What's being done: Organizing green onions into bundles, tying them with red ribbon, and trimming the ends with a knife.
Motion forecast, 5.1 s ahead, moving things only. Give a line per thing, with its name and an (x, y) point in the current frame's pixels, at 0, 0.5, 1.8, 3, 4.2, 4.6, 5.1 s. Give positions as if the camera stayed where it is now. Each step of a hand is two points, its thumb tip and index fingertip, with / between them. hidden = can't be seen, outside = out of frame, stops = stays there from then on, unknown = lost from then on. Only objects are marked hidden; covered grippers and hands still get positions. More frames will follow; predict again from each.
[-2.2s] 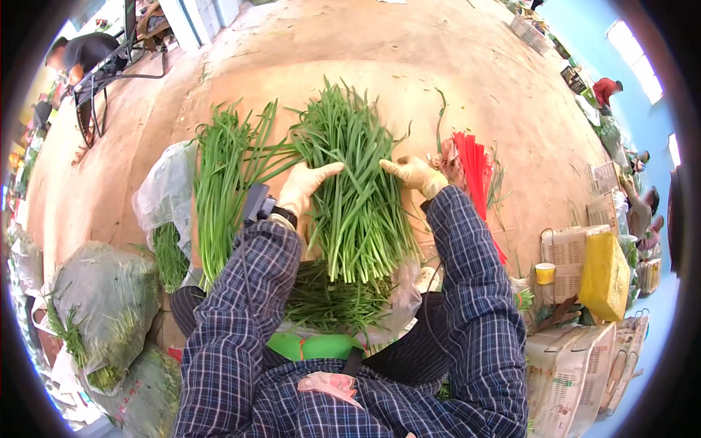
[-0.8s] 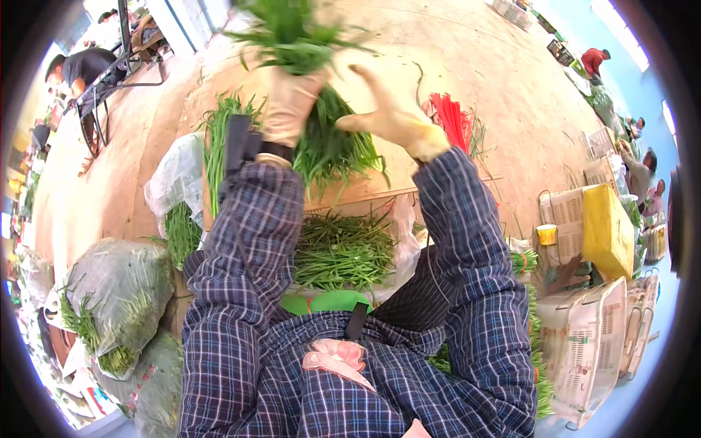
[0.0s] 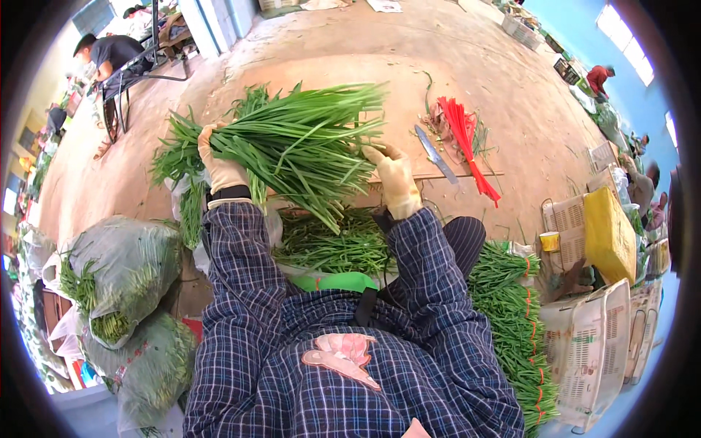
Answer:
large bunch of green onions: (283, 142) (286, 159) (266, 149) (265, 137) (277, 137) (278, 130) (261, 126)
left hand: (206, 128)/(215, 125) (206, 144)/(215, 140) (191, 155)/(201, 142) (185, 146)/(195, 136) (194, 134)/(207, 124) (197, 127)/(210, 118) (179, 127)/(190, 117)
right hand: (367, 151)/(363, 144) (367, 181)/(367, 147) (366, 201)/(369, 163) (395, 189)/(381, 189) (377, 180)/(370, 174) (331, 185)/(322, 180) (366, 224)/(373, 214)

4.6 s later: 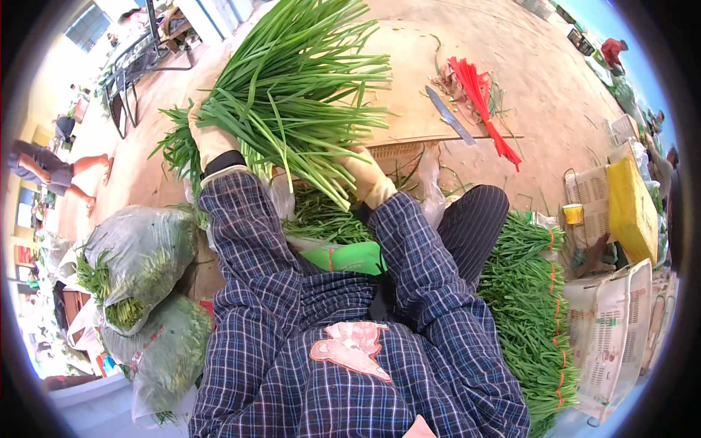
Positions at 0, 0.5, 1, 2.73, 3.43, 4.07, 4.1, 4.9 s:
large bunch of green onions: (279, 99) (262, 96) (272, 101) (253, 154) (242, 136) (240, 132) (241, 132) (277, 111)
left hand: (196, 104)/(209, 94) (178, 107)/(188, 96) (187, 101)/(202, 91) (166, 156)/(166, 114) (175, 134)/(166, 100) (162, 132)/(157, 111) (161, 131)/(156, 111) (192, 110)/(204, 101)
right hand: (336, 148)/(328, 144) (379, 191)/(387, 180) (360, 106)/(349, 106) (423, 188)/(425, 163) (357, 177)/(350, 167) (412, 212)/(398, 201) (403, 214)/(397, 191) (371, 123)/(360, 121)

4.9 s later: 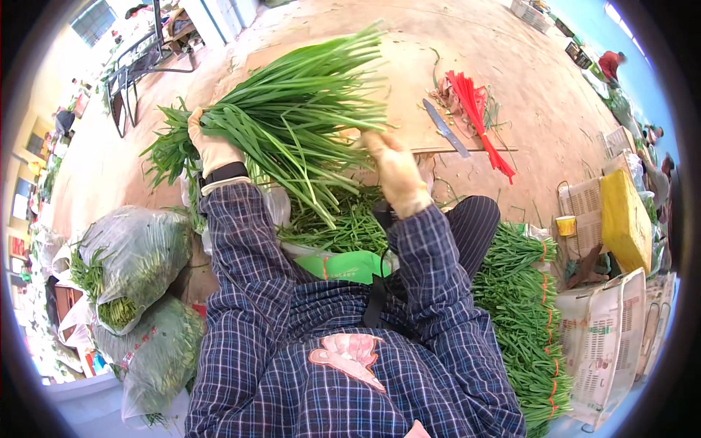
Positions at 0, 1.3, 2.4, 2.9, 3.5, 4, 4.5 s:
large bunch of green onions: (279, 118) (270, 115) (271, 112) (260, 103) (269, 106) (253, 97) (252, 96)
left hand: (196, 112)/(208, 105) (195, 111)/(200, 106) (193, 104)/(208, 94) (174, 111)/(188, 97) (178, 104)/(194, 90) (166, 103)/(178, 88) (169, 103)/(178, 91)
right hand: (371, 135)/(360, 132) (421, 136)/(408, 136) (322, 168)/(333, 159) (396, 194)/(400, 194) (343, 171)/(344, 152) (345, 179)/(344, 163) (355, 182)/(355, 174)

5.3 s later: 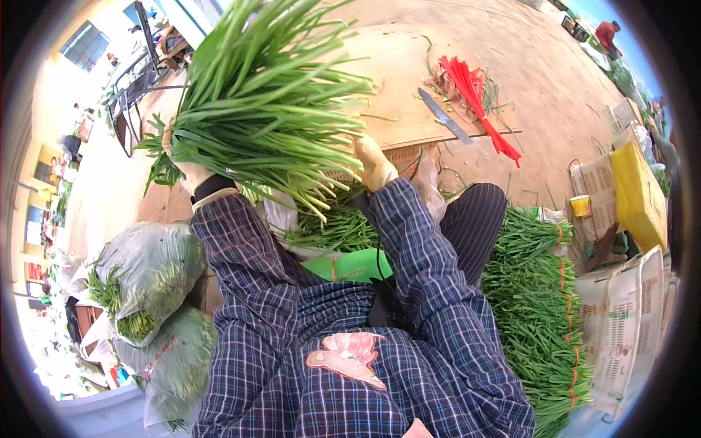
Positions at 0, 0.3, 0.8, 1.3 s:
large bunch of green onions: (254, 115) (261, 136) (246, 192) (237, 198)
left hand: (168, 130)/(182, 114) (174, 144)/(186, 129) (159, 197)/(152, 141) (157, 195)/(149, 150)
right hand: (354, 121)/(335, 127) (354, 123)/(343, 124) (394, 171)/(398, 162) (367, 165)/(360, 153)

